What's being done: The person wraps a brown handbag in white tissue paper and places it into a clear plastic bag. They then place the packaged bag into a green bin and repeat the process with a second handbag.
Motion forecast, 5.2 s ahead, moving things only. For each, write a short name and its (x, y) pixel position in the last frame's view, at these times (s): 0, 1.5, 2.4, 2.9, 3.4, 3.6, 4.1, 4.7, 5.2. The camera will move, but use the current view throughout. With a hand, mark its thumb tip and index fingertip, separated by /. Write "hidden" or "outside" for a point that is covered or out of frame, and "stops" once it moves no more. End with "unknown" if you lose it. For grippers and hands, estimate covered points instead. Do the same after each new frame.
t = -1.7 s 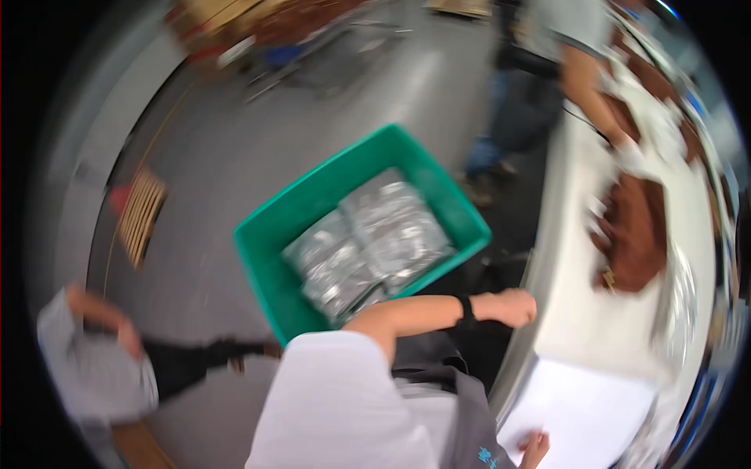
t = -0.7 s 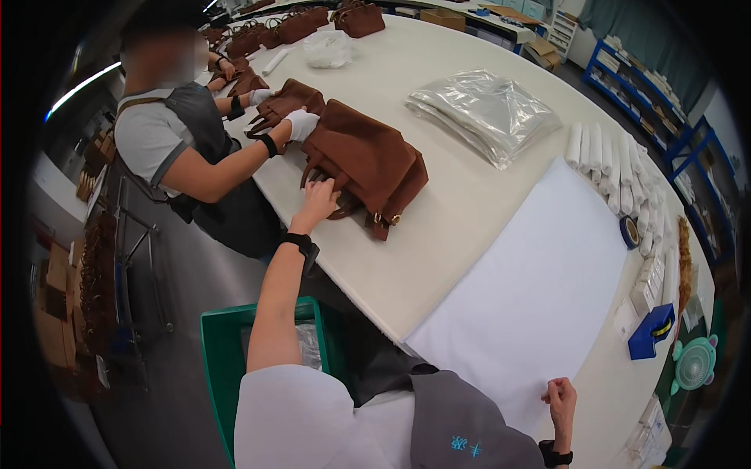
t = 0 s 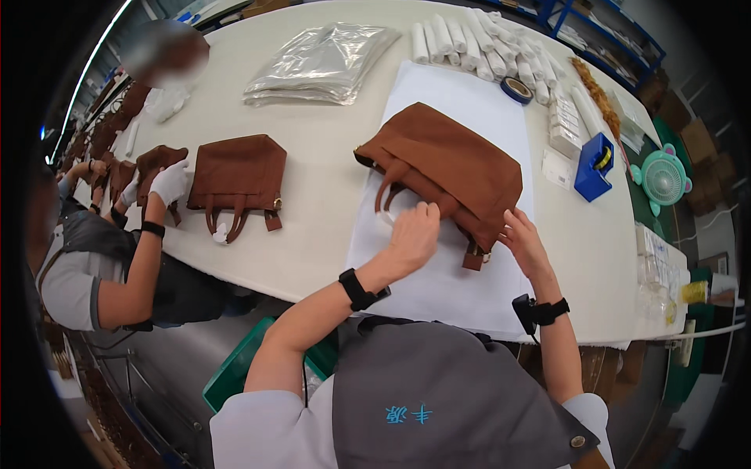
brown handbag: (444, 170) (463, 154) (463, 154) (464, 159) (456, 178) (458, 180) (458, 164) (462, 155) (461, 152)
white rolled paper insert: (467, 49) (484, 22) (458, 169) (459, 175) (455, 174) (462, 170) hidden hidden hidden
left hand: (429, 228)/(430, 210) (418, 91)/(420, 80) (412, 163)/(426, 171) (412, 169)/(416, 164) (418, 178)/(422, 174) (435, 176)/(433, 167) (450, 142)/(443, 130) (452, 158)/(467, 144) (443, 156)/(457, 142)
right hand: (506, 214)/(502, 204) (499, 61)/(506, 54) (523, 179)/(515, 180) (520, 186)/(520, 183) (498, 189)/(509, 190) (496, 182)/(505, 187) (499, 150)/(502, 148) (484, 137)/(484, 125) (473, 151)/(467, 134)

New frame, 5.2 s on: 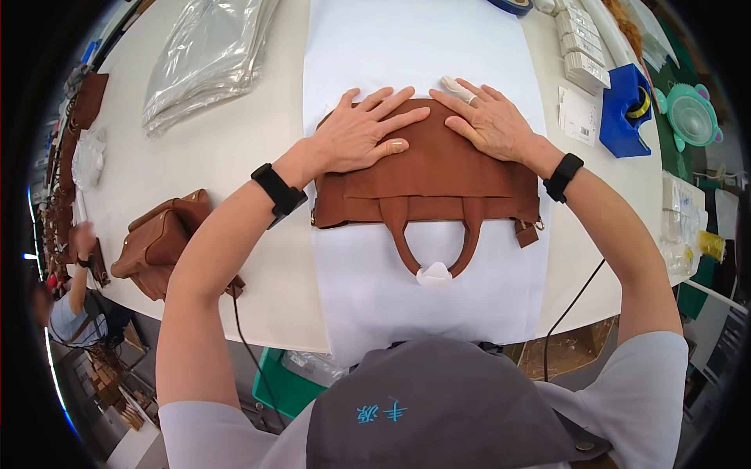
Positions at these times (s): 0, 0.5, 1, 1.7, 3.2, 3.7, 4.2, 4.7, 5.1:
white tissue paper sheet: (422, 84) (422, 84) (422, 84) (422, 84) (440, 133) (438, 126) (432, 123) (429, 144) (430, 163)
left hand: (405, 142)/(422, 111) (416, 155)/(432, 118) (434, 170)/(437, 118) (445, 154)/(449, 107) (426, 155)/(435, 101) (408, 137)/(419, 97) (312, 76)/(287, 58) (426, 218)/(446, 182) (423, 214)/(443, 180)
right hand: (450, 120)/(437, 90) (448, 116)/(433, 86) (446, 116)/(435, 89) (464, 33)/(442, 20) (499, 226)/(480, 197) (499, 210)/(475, 184) (500, 210)/(472, 185) (471, 216)/(469, 165) (536, 245)/(544, 221)

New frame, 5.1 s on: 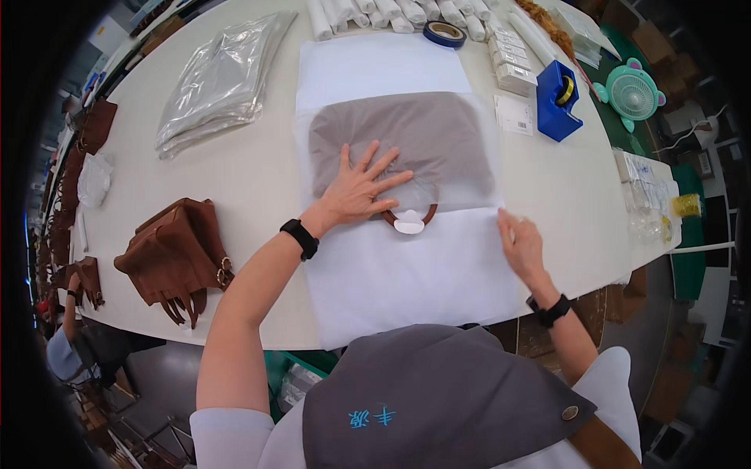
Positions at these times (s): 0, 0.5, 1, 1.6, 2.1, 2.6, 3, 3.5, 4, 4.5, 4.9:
white tissue paper sheet: (402, 176) (411, 197) (407, 201) (402, 172) (403, 174) (406, 171) stops
small piece of clear tape: hidden hidden hidden hidden hidden hidden (574, 119) (575, 144) (411, 132) stops
left hand: (397, 203)/(410, 174) (397, 194)/(412, 166) (395, 195)/(412, 170) (359, 196)/(369, 183) (335, 197)/(330, 178) (395, 199)/(399, 163) stops
right hand: (502, 222)/(504, 202) (501, 264)/(500, 256) (451, 182)/(440, 149) (422, 142)/(427, 138) (420, 142)/(426, 137) (499, 206)/(505, 208) (572, 130)/(570, 126) (569, 141)/(567, 144) (420, 132)/(413, 128) (434, 112)/(441, 100) (490, 146)/(498, 140)

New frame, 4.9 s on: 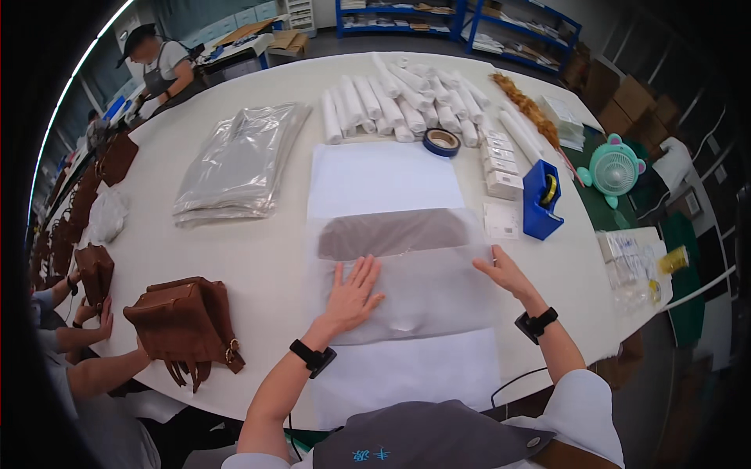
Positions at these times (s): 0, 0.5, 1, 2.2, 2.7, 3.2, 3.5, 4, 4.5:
brown handbag: (397, 260) (399, 274) (408, 318) (399, 324) stops
white tissue paper sheet: (399, 276) (401, 288) (410, 334) (401, 341) stops
small piece of clear tape: (407, 252) (411, 264) (430, 318) hidden (416, 322) hidden hidden hidden hidden
clear plastic bag: (241, 161) (241, 161) (241, 161) (296, 184) (363, 177) (375, 197) (377, 197) (363, 225) (390, 239)
left hand: (381, 296)/(378, 266) (333, 294)/(323, 268) (280, 241)/(275, 230) (369, 197)/(373, 185) (287, 193)/(289, 196) (309, 231)/(314, 237) (315, 225)/(321, 229) (308, 289)/(309, 296) (329, 331)/(321, 308)
right hand: (476, 257)/(483, 248) (473, 283)/(470, 277) (511, 291)/(507, 302) (391, 200)/(380, 160) (482, 163)/(473, 158) (480, 213)/(480, 219) (482, 207)/(482, 211) (451, 239)/(473, 263) (486, 275)/(487, 283)

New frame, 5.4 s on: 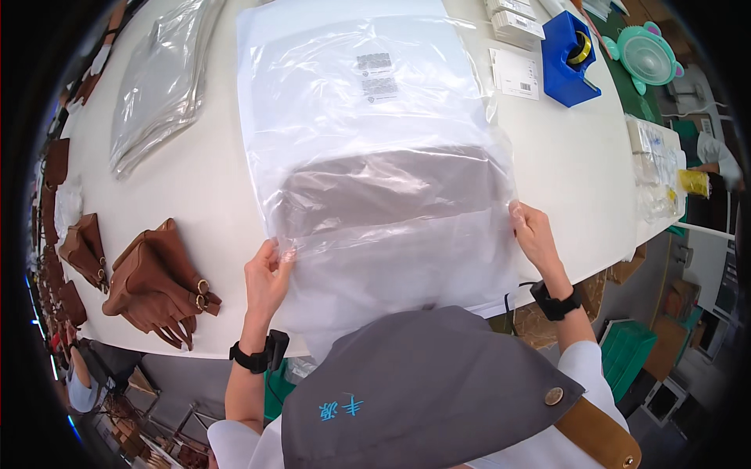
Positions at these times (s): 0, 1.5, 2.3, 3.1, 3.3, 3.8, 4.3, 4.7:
brown handbag: (395, 223) (344, 64) stops
white tissue paper sheet: (397, 244) (351, 85) stops
clear plastic bag: (378, 129) (364, 114) stops
white barcode label: hidden hidden (394, 187) (386, 65) stops
left hand: (291, 254)/(286, 243) (319, 250)/(298, 219) (378, 174)/(384, 157) (381, 233)/(373, 197) (361, 207)/(359, 169) (330, 91)/(319, 57) (322, 130)/(312, 92) (273, 175)/(263, 170)
right hand: (499, 209)/(518, 227) (538, 128)/(537, 113) (414, 219)/(400, 178) (441, 175)/(461, 131) (463, 217)/(465, 194) (328, 47)/(325, 12) (374, 61)/(375, 30) (385, 148)/(377, 109)

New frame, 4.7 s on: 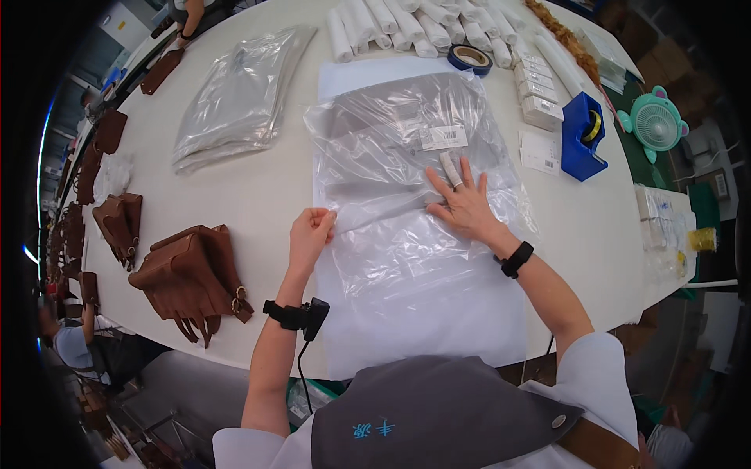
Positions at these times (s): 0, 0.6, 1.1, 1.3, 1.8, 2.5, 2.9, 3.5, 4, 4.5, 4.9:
brown handbag: (408, 131) (408, 131) (408, 131) (408, 131) (409, 142) (417, 190) (417, 190) (288, 296) outside outside outside
white tissue paper sheet: (411, 150) (411, 150) (411, 150) (411, 150) (411, 159) (419, 208) (419, 208) (273, 303) outside outside outside
clear plastic bag: (417, 182) (419, 180) (426, 191) (415, 196) (415, 181) (419, 208) (419, 208) (273, 303) outside outside outside
white barcode label: (444, 137) (444, 137) (444, 137) (444, 137) (445, 143) (460, 196) (460, 196) hidden hidden hidden hidden
left hand: (334, 212)/(324, 207) (357, 243)/(349, 254) (360, 300)/(362, 288) (320, 287)/(317, 261) (332, 254)/(346, 245) (366, 229)/(355, 196) (401, 264)/(413, 229) (190, 305)/(181, 278) outside outside outside
right hand: (429, 208)/(427, 175) (430, 298)/(420, 298) (606, 361)/(611, 351) (597, 300)/(595, 301) (522, 205)/(515, 202) (499, 194)/(498, 170) (470, 276)/(461, 272) (480, 357)/(463, 342) outside outside outside

